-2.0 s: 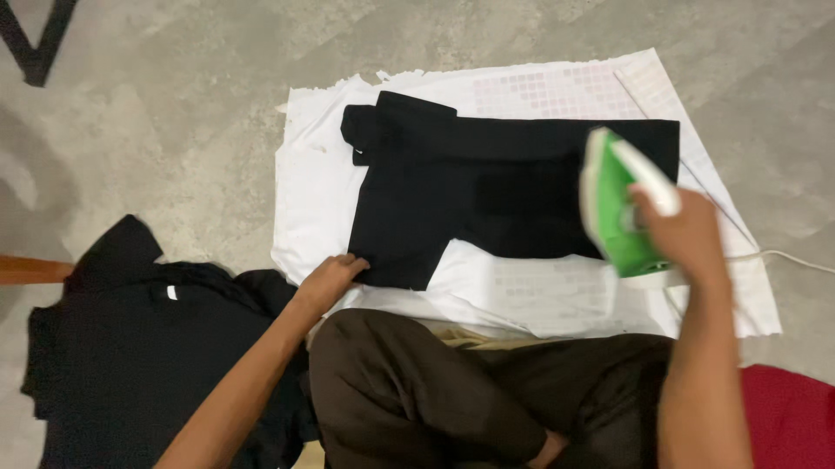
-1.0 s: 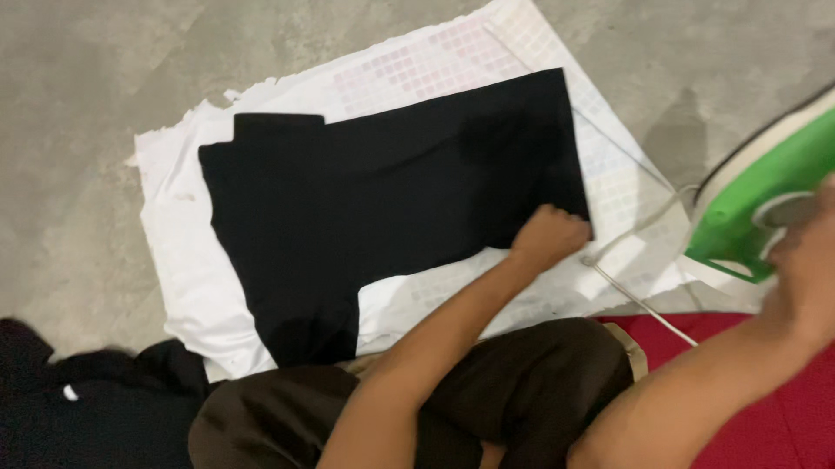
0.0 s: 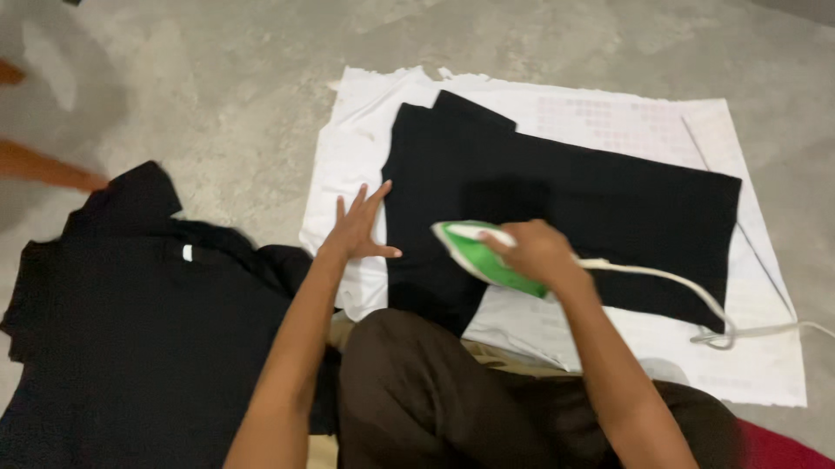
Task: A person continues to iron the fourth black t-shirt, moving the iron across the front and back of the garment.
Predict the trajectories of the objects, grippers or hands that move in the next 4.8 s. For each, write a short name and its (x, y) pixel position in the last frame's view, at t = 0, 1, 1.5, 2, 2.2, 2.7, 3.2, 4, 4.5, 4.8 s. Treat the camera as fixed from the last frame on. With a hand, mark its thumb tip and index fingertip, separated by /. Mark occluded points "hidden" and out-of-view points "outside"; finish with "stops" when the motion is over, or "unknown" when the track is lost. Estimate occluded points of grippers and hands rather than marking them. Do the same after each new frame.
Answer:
green and white iron: (493, 255) (441, 222) (653, 264) (491, 217) (589, 241) (527, 219) (695, 270) (687, 287) (541, 255) (706, 298)
left hand: (399, 256)/(388, 183) (400, 260)/(384, 182) (400, 257)/(385, 181) (427, 254)/(395, 183) (426, 253)/(394, 182) (432, 250)/(399, 179) (430, 256)/(397, 185) stops
right hand: (483, 236)/(502, 246) (415, 201)/(443, 207) (633, 239)/(654, 250) (453, 206)/(480, 217) (562, 228)/(590, 238) (496, 210)/(522, 217) (666, 251)/(699, 278) (656, 289)/(688, 299) (503, 261)/(534, 269) (681, 291)/(711, 307)

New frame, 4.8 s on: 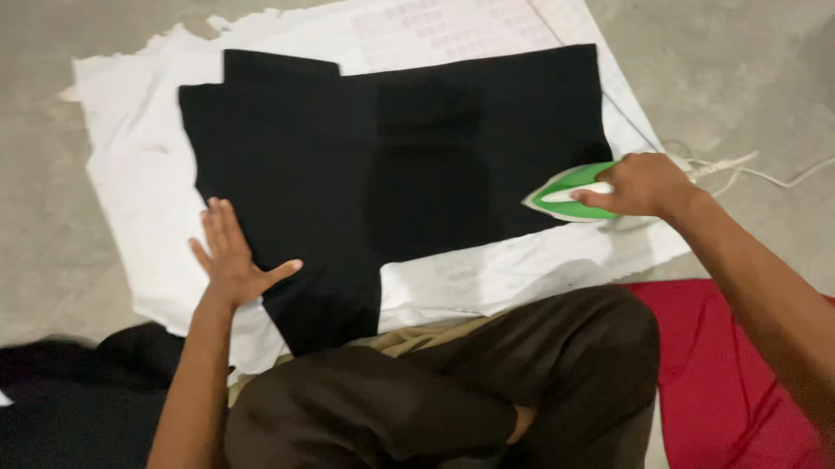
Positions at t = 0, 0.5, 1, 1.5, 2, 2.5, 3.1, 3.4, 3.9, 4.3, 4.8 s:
green and white iron: (590, 194) (352, 196) (462, 168) (475, 158) (462, 206) (531, 186) (383, 168) (595, 164) (654, 137) (683, 137) (679, 112)
black t-shirt: (391, 169) (391, 169) (391, 169) (391, 169) (391, 169) (391, 169) (391, 169) (391, 169) (406, 167) (412, 166) (411, 144)
left hand: (298, 268)/(222, 203) (297, 269)/(219, 201) (295, 268)/(218, 203) (299, 268)/(223, 204) (298, 269)/(222, 204) (297, 270)/(221, 205) (298, 270)/(220, 206) (294, 268)/(216, 209) (230, 74)/(221, 48) (219, 23)/(213, 14) outside
right hand: (565, 197)/(598, 198) (304, 201)/(349, 194) (425, 165)/(468, 165) (448, 158)/(482, 158) (432, 221)/(467, 210) (505, 182)/(544, 187) (346, 159)/(397, 156) (579, 133)/(621, 153) (723, 110)/(700, 141) (698, 155)/(719, 125) (741, 90)/(703, 141)

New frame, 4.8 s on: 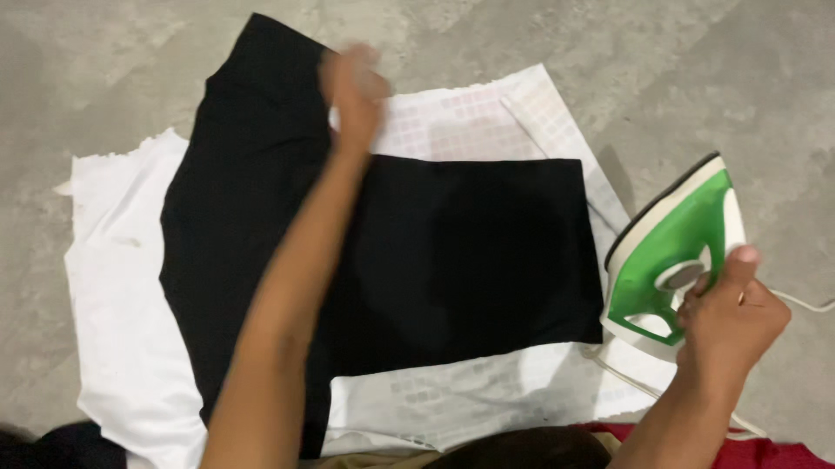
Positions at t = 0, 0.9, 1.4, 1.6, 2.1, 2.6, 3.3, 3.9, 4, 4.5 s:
green and white iron: (676, 258) (713, 269) (716, 260) (723, 260) (697, 267) (700, 272) (681, 268) (319, 323) (313, 298) (417, 217)
black t-shirt: (378, 263) (384, 264) (405, 233) (404, 226) (395, 239) (373, 244) (389, 249) stops
left hand: (371, 77)/(366, 59) (519, 227)/(536, 196) (545, 65)/(542, 60) (541, 66)/(543, 45) (612, 193)/(615, 152) (541, 346)/(545, 317) (425, 321)/(438, 293) (247, 294)/(225, 250) stops
right hand: (748, 244)/(704, 297) (791, 257)/(743, 318) (786, 252)/(742, 313) (792, 252)/(740, 308) (768, 257)/(716, 304) (780, 262)/(731, 313) (718, 255)/(706, 278) (290, 304)/(337, 297) (280, 278)/(327, 274) (389, 188)/(430, 193)

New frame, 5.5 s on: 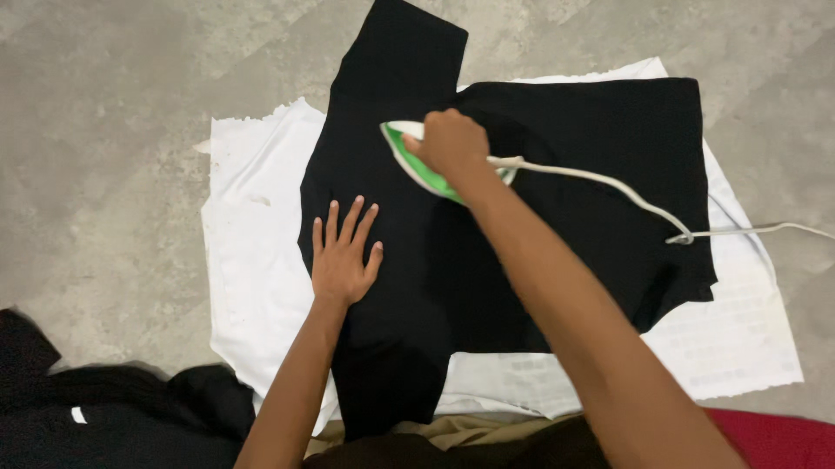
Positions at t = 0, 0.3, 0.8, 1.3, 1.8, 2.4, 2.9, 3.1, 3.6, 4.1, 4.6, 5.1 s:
green and white iron: (441, 162) (610, 169) (483, 168) (631, 156) (658, 155) (458, 203) (627, 211) (507, 226) (675, 245) (450, 246) (499, 277) (642, 297)
left hand: (380, 244)/(375, 207) (381, 244)/(377, 207) (383, 246)/(377, 208) (387, 245)/(379, 207) (384, 248)/(377, 207) (384, 248)/(372, 205) (385, 246)/(372, 203) (388, 247)/(375, 202) (385, 248)/(372, 205) (364, 238)/(364, 202) stops
right hand: (403, 141)/(438, 139) (577, 146)/(611, 150) (443, 154)/(476, 154) (596, 134)/(637, 150) (626, 131)/(663, 140) (420, 209)/(453, 200) (607, 212)/(647, 217) (470, 237)/(505, 232) (647, 251)/(680, 252) (404, 251)/(441, 244) (463, 299)/(496, 287) (610, 311)/(646, 306)

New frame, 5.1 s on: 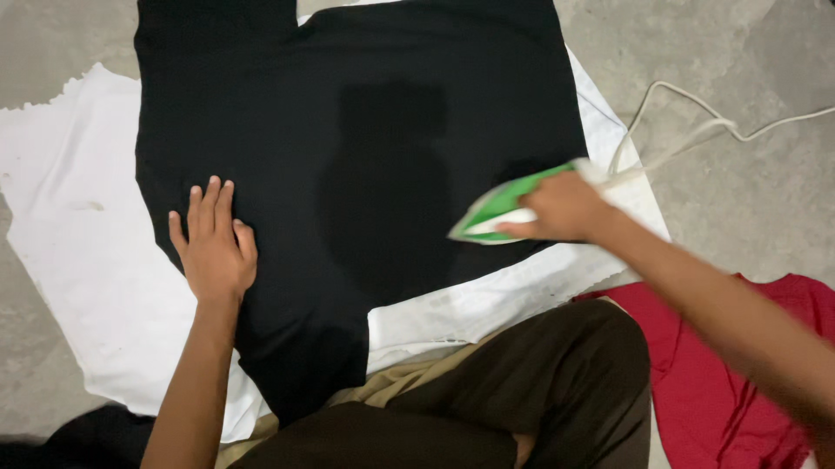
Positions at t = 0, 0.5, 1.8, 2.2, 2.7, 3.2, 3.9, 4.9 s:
green and white iron: (524, 208) (330, 165) (641, 141) (432, 149) (243, 208) (207, 200) (217, 234) (222, 196)
black t-shirt: (355, 156) (355, 156) (355, 156) (394, 179) (371, 175) stops
left hand: (236, 222)/(231, 185) (235, 223)/(222, 181) (535, 266)/(554, 225) (539, 260)/(544, 228) (240, 312)/(217, 267) (230, 315)/(212, 269) (243, 307)/(224, 270) (237, 309)/(209, 269)
right hand: (499, 230)/(531, 216) (278, 158)/(331, 150) (653, 103)/(677, 154) (409, 130)/(458, 140) (186, 204)/(240, 182) (155, 200)/(211, 173) (170, 241)/(221, 207) (162, 187)/(219, 168)

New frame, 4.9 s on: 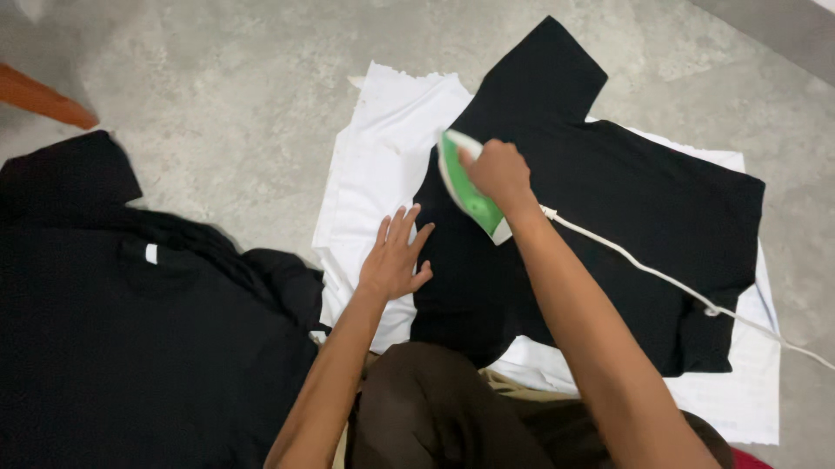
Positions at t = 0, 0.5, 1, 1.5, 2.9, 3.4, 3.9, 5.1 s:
green and white iron: (479, 185) (504, 215) (713, 327) (559, 273) (675, 236) (508, 155) (723, 236) (575, 271)
left hand: (428, 265)/(431, 224) (426, 270)/(437, 224) (420, 267)/(429, 224) (465, 278)/(447, 196) stops
right hand: (457, 155)/(487, 166) (484, 194)/(505, 200) (698, 318)/(717, 328) (525, 269)/(545, 268) (655, 216)/(677, 230) (473, 137)/(489, 134) (700, 214)/(723, 231) (543, 278)/(567, 273)

